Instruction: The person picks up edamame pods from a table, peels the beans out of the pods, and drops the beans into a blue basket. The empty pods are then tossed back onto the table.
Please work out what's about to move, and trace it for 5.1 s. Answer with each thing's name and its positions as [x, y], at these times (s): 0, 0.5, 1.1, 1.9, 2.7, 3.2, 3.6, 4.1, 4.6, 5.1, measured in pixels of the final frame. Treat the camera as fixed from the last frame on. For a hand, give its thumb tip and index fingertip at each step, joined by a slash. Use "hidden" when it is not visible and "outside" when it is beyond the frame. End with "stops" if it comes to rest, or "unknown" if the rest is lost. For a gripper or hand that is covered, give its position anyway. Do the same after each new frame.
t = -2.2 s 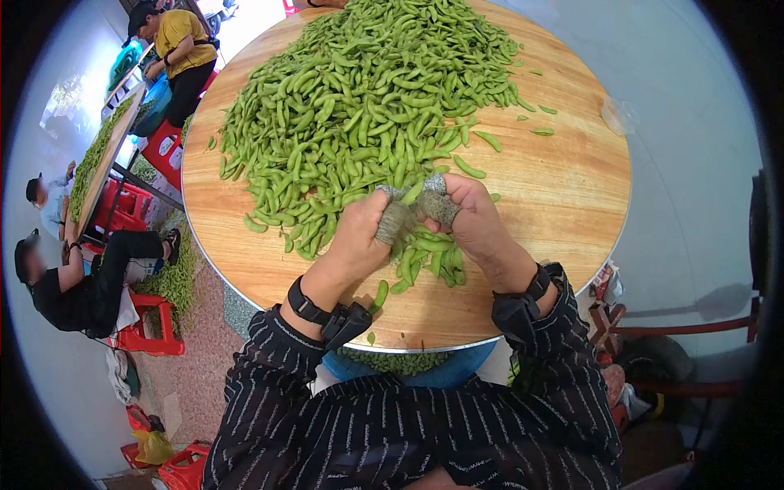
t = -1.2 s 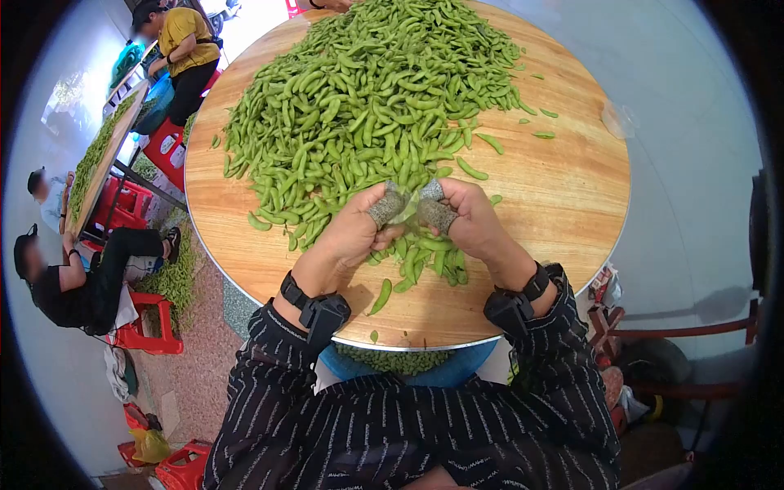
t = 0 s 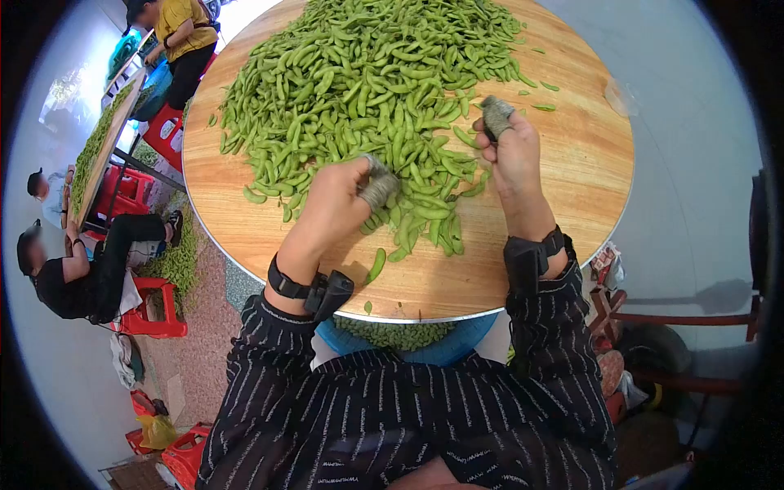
small green edamame pod: [468, 140] [524, 118] stops
left hand: [387, 181]/[383, 177] [371, 186]/[374, 181] [398, 150]/[381, 145] [409, 178]/[417, 171] [394, 182]/[390, 171] [406, 171]/[398, 174] [384, 144]/[398, 171] [399, 167]/[407, 172] [405, 171]/[413, 169] [409, 176]/[405, 180]
right hand: [493, 118]/[489, 101] [469, 128]/[459, 114] [461, 135]/[447, 118] [430, 155]/[418, 148] [430, 170]/[419, 167] [427, 167]/[418, 159] [425, 172]/[413, 164] [421, 174]/[417, 175] [430, 179]/[423, 168] [427, 174]/[418, 173]

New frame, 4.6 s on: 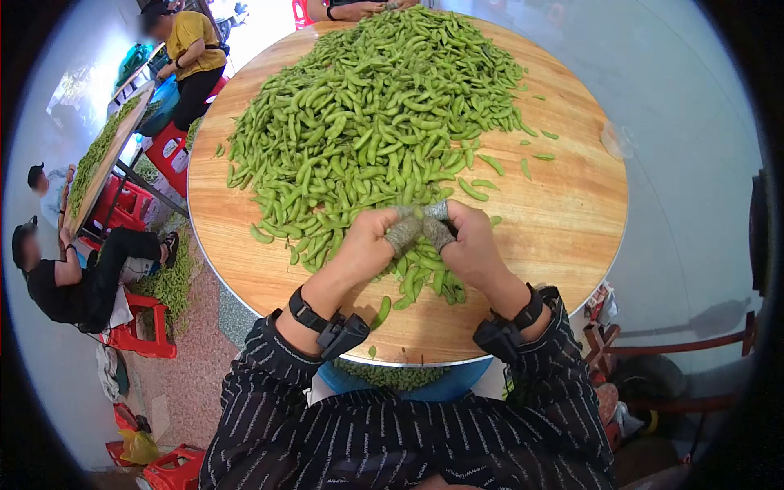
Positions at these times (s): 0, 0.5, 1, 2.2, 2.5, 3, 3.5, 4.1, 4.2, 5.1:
green edamame pod: [418, 214] [415, 216] [415, 226] [408, 220] [411, 222] [404, 215] [414, 249] [471, 255] [464, 262] [419, 322]
left hand: [416, 226]/[423, 223] [420, 231]/[415, 234] [412, 248]/[400, 241] [395, 234]/[393, 227] [400, 230]/[403, 225] [398, 229]/[408, 227] [399, 270]/[403, 260] [411, 382]/[413, 373] [416, 400]/[419, 391] [396, 334]/[404, 336]
right hand: [438, 233]/[432, 223] [437, 230]/[429, 229] [434, 241]/[429, 246] [423, 239]/[419, 228] [432, 243]/[431, 229] [417, 235]/[411, 230] [431, 276]/[419, 266] [488, 268]/[483, 263] [480, 277]/[474, 272] [439, 340]/[434, 334]

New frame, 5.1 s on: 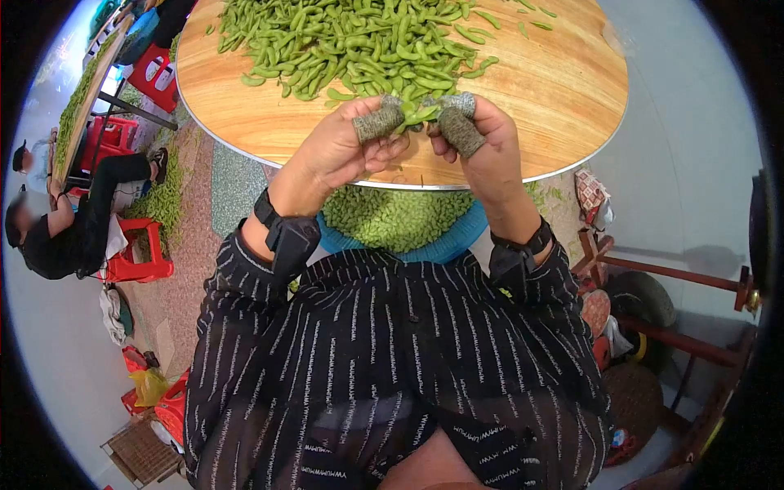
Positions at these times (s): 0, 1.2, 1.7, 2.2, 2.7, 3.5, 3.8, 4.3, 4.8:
green edamame pod: [419, 114] [528, 78] stops
green edamame pod: hidden [402, 125] [421, 149] [422, 146] [419, 148] [412, 160] [500, 117] [521, 92] [521, 92]
green edamame pod: hidden hidden [408, 110] [408, 110] [408, 110] [408, 110] [408, 110] [416, 115] [427, 138]
left hand: [394, 110]/[403, 120] [393, 133]/[390, 148] [398, 162]/[405, 156] [403, 165]/[387, 153] [400, 137]/[415, 156] [407, 171]/[415, 161] [419, 196]/[428, 178] [405, 131]/[394, 116] [391, 170]/[401, 138]
right hand: [442, 124]/[436, 115] [456, 149]/[446, 141] [439, 158]/[428, 160] [437, 156]/[427, 148] [429, 152]/[421, 146] [422, 170]/[418, 172] [512, 123]/[507, 122] [455, 155]/[446, 148] [439, 161]/[425, 153]

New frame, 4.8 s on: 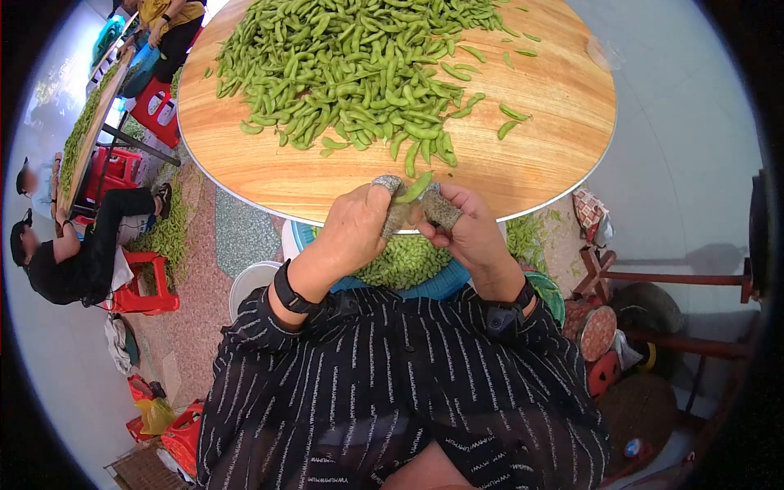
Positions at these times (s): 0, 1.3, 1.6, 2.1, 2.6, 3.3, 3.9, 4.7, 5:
green edamame pod: [415, 189] [409, 203] [411, 196] [408, 198] [405, 201] [406, 203] [407, 207] [405, 216] [410, 229]
left hand: [384, 219]/[391, 189] [395, 207]/[399, 207] [396, 222]/[389, 199] [401, 224]/[396, 206] [378, 189]/[395, 217] [396, 205]/[407, 207] [400, 200]/[398, 194] [381, 239]/[387, 221] [383, 258]/[389, 235]
right hand: [428, 209]/[415, 201] [417, 217]/[408, 215] [415, 212]/[408, 216] [413, 215]/[406, 215] [416, 215]/[407, 212] [416, 219]/[410, 219] [431, 215]/[416, 206] [418, 248]/[411, 235] [421, 255]/[418, 245]

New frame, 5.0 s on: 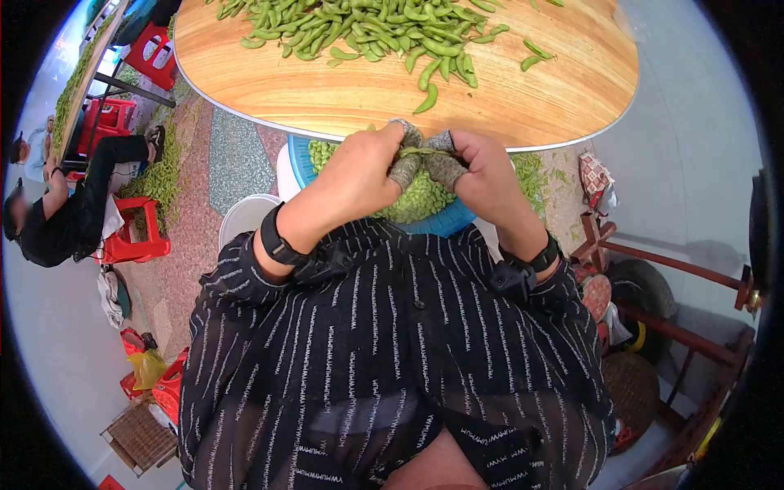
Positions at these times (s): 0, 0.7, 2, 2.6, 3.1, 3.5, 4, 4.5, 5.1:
green edamame pod: [420, 152] [415, 172] [541, 104] [547, 108] [547, 108] [547, 108] [547, 108] [549, 89] [578, 157]
left hand: [392, 173]/[401, 146] [399, 182]/[402, 161] [384, 209]/[389, 203] [329, 177]/[331, 165] [329, 181]/[329, 171] [329, 184]/[330, 174] [364, 173]/[368, 162] [425, 37]/[428, 32] outside
right hand: [437, 171]/[433, 160] [427, 184]/[421, 179] [546, 133]/[545, 116] [392, 170]/[383, 163] [419, 154]/[410, 150] [394, 158]/[395, 149] [458, 199]/[460, 193] [562, 97]/[557, 85] [593, 166]/[598, 153]

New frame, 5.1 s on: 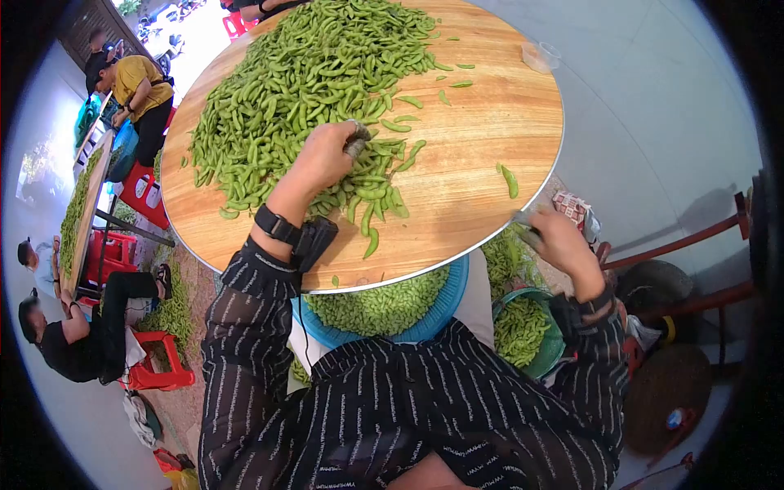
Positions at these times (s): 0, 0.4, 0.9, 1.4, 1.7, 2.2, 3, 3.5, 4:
green edamame pod: hidden hidden [353, 209] [361, 237] [358, 244] [361, 257] [360, 260] stops
left hand: [359, 144]/[362, 138] [365, 196]/[361, 193] [355, 233]/[339, 209] [348, 264]/[344, 250] [354, 267]/[350, 250] [346, 248]/[353, 253] [345, 266]/[334, 256] [362, 284]/[351, 264] [363, 274]/[362, 264]
right hand: [527, 236]/[529, 222] [523, 242]/[521, 235] [384, 239]/[371, 221] [372, 258]/[363, 252] [371, 261]/[361, 251] [371, 263]/[370, 260] [380, 269]/[368, 266] [380, 262]/[372, 263] [376, 281]/[369, 273]

